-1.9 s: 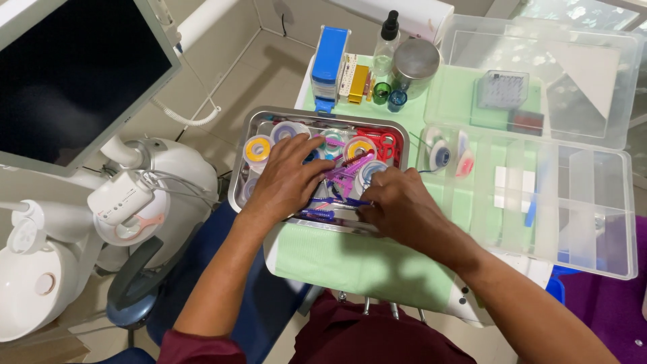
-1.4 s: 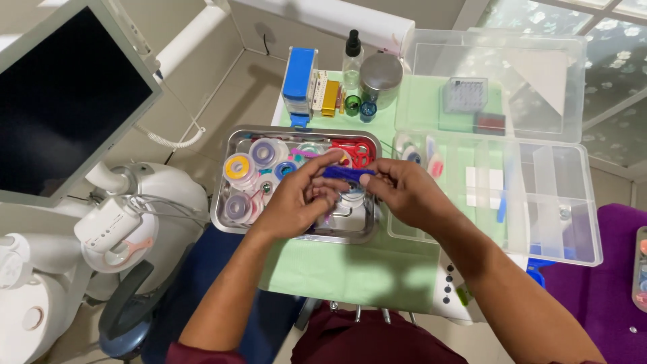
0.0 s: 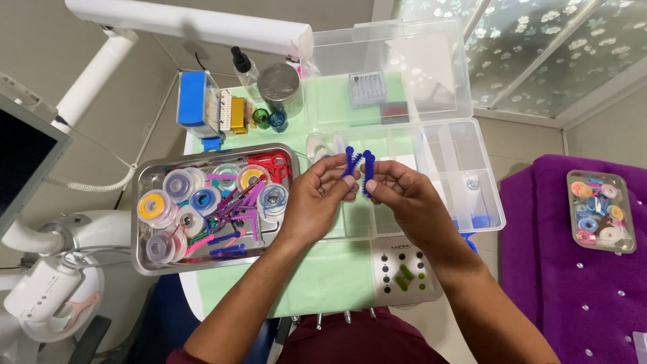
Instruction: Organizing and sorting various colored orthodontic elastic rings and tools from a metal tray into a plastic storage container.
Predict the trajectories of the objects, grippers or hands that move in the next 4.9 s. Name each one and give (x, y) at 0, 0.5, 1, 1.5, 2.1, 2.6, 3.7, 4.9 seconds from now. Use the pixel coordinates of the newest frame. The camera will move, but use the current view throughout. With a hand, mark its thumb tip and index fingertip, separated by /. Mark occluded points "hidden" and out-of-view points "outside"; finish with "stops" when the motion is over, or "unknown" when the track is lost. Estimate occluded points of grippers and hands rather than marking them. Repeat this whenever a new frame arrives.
bunch of dark blue elastic tie sticks: (360, 168) (361, 177) (369, 178) (376, 175) (370, 178) (372, 186) (368, 182) (367, 179)
left hand: (352, 180)/(352, 159) (357, 184)/(358, 169) (354, 191)/(355, 183) (358, 199)/(365, 186) (358, 192)/(362, 182) (356, 191)/(354, 169) (364, 197)/(367, 185) (359, 194)/(357, 167)
right hand: (370, 185)/(361, 172) (365, 191)/(366, 173) (379, 178)/(370, 171) (380, 174)/(380, 167) (370, 181)/(372, 171) (379, 187)/(379, 173) (374, 186)/(370, 178) (370, 191)/(365, 183)

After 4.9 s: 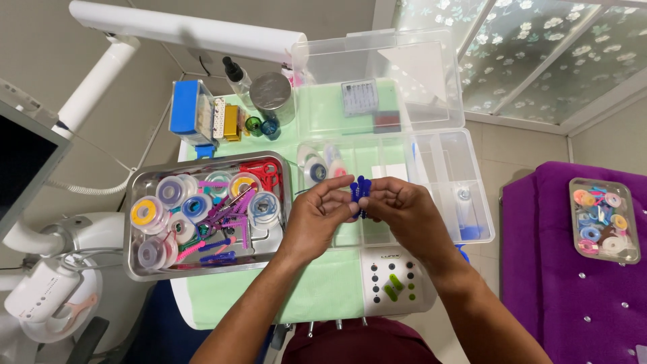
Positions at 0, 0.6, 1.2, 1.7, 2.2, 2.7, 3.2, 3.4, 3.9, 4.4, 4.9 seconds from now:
bunch of dark blue elastic tie sticks: (361, 190) (378, 152) (366, 159) (364, 166) stops
clear spool of dark elastic chain: (316, 171) (316, 171) (316, 171) (316, 171) (316, 171) (316, 171) (316, 171) (316, 171) (302, 163) (289, 156) (221, 153)
clear spool of pink elastic chain: (338, 171) (338, 171) (338, 171) (338, 171) (338, 171) (338, 171) (338, 171) (338, 171) (341, 167) (317, 124) (267, 140)
left hand: (354, 204)/(353, 177) (340, 175)/(339, 152) (312, 174)/(306, 150) (306, 172)/(302, 151) (288, 172)/(284, 156) (209, 193)/(207, 183) (237, 205)/(234, 195) (308, 192)/(289, 164) (321, 169)/(314, 138) (291, 157)/(281, 137) (219, 153)/(211, 138)
right hand: (365, 201)/(360, 193) (373, 152)/(379, 161) (362, 157)/(374, 168) (385, 147)/(377, 145) (372, 155)/(370, 153) (323, 180)/(320, 175) (358, 171)/(325, 158) (356, 183)/(330, 162) (352, 170)/(340, 156) (322, 134)/(325, 111) (268, 147)/(270, 125)

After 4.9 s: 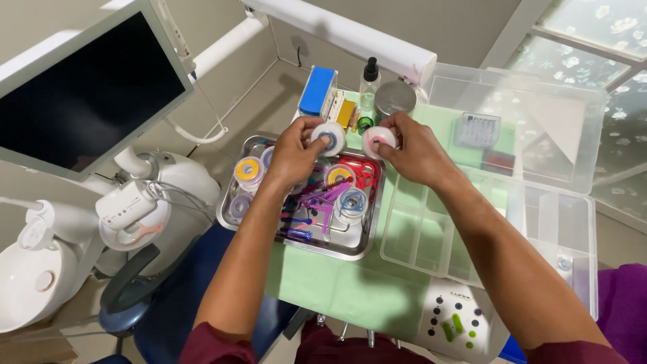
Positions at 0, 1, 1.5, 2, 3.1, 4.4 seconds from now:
few dark blue elastic tie sticks: (296, 233) (296, 233) (296, 233) (296, 233) (299, 236) (482, 199)
clear spool of pink elastic chain: (379, 142) (360, 151) (353, 158) (363, 167) stops
left hand: (327, 139)/(323, 124) (302, 148)/(298, 143) (289, 209)/(300, 176) (301, 211)/(306, 195) (281, 232)/(276, 228) (404, 239)/(404, 222)
right hand: (377, 148)/(385, 128) (366, 147)/(370, 134) (356, 177)/(347, 159) (334, 206)/(327, 195) (311, 225)/(311, 220) (495, 197)/(489, 193)

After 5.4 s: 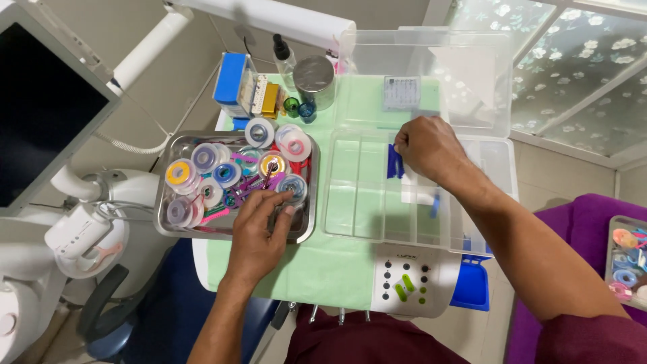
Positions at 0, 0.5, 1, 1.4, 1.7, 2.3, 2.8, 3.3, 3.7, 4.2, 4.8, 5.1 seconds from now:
pair of magenta elastic tie sticks: (271, 185) (271, 185) (271, 185) (274, 182) (291, 176) (355, 189) (356, 189) (347, 183) (336, 162) (337, 160) (338, 155) (339, 152)
bunch of magenta elastic tie sticks: hidden (254, 207) (254, 207) (254, 207) (254, 207) (254, 207) (254, 207) (254, 207) (254, 207) (254, 207) (254, 207) (259, 194)
left hand: (290, 209)/(289, 194) (224, 208)/(220, 196) (252, 198)/(250, 183) (254, 199)/(248, 185) (281, 185)/(276, 157) (351, 202)/(357, 192) (354, 200)/(359, 189) (342, 205)/(340, 183) (278, 195)/(276, 181) (224, 200)/(223, 197) (255, 209)/(254, 204) (260, 200)/(257, 200)
right hand: (402, 148)/(403, 152) (350, 157)/(355, 155) (270, 178)/(284, 174) (277, 178)/(282, 174) (299, 170)/(306, 168) (362, 178)/(360, 180) (363, 179)/(361, 180) (354, 171)/(356, 173) (334, 153)/(343, 153) (344, 148)/(345, 144) (309, 180)/(309, 176) (304, 190)/(307, 185)

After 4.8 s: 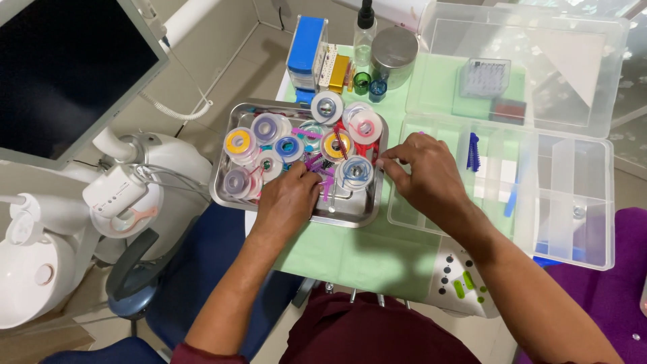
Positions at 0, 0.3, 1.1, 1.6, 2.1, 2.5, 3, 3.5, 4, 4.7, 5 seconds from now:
bunch of magenta elastic tie sticks: (326, 183) (329, 172) (332, 172) (331, 163) (351, 171) (351, 173) (361, 175) (362, 176) (389, 158) (417, 150) (411, 151)
left hand: (319, 188)/(317, 183) (326, 179)/(321, 179) (340, 186)/(323, 181) (333, 174)/(324, 178) (350, 174)/(347, 169) (351, 177)/(347, 168) (355, 179)/(356, 156) (355, 178)/(351, 152) (346, 176)/(345, 147) (313, 177)/(310, 155) (290, 172)/(286, 152)
right hand: (385, 164)/(385, 160) (379, 174)/(382, 169) (375, 170)/(378, 167) (366, 170)/(366, 164) (359, 166)/(359, 169) (360, 170)/(357, 170) (368, 162)/(364, 164) (372, 164)/(366, 170) (402, 142)/(395, 145) (420, 138)/(426, 139) (431, 130)/(433, 128)

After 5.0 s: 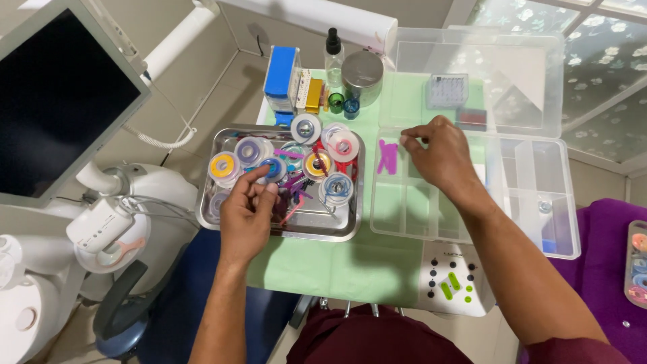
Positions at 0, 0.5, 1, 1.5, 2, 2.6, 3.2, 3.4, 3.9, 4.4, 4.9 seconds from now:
bunch of yellow and lilac elastic spools: (224, 168) (224, 168) (224, 168) (224, 168) (216, 176) (238, 178) (245, 186) (240, 191) (232, 193) (224, 203) (186, 174)
bunch of blue and lavender elastic spools: (271, 168) (271, 168) (271, 168) (271, 168) (277, 168) (256, 154) (258, 156) (260, 160) (270, 161) (267, 169) (270, 172)
left hand: (274, 188)/(270, 169) (231, 194)/(228, 184) (246, 219)/(215, 186) (238, 208)/(227, 182) (214, 190)/(190, 165) (235, 179)/(230, 160) (242, 192)/(238, 170) (239, 200)/(235, 177) (236, 209)/(230, 163) (224, 222)/(226, 185) (188, 180)/(169, 147)
right hand: (406, 139)/(407, 137) (385, 184)/(382, 177) (380, 194)/(378, 187) (306, 184)/(307, 174) (276, 188)/(269, 150) (257, 171)/(244, 143) (255, 170)/(256, 139) (257, 175)/(261, 142) (268, 166)/(262, 141) (267, 175)/(261, 150) (273, 185)/(262, 155)

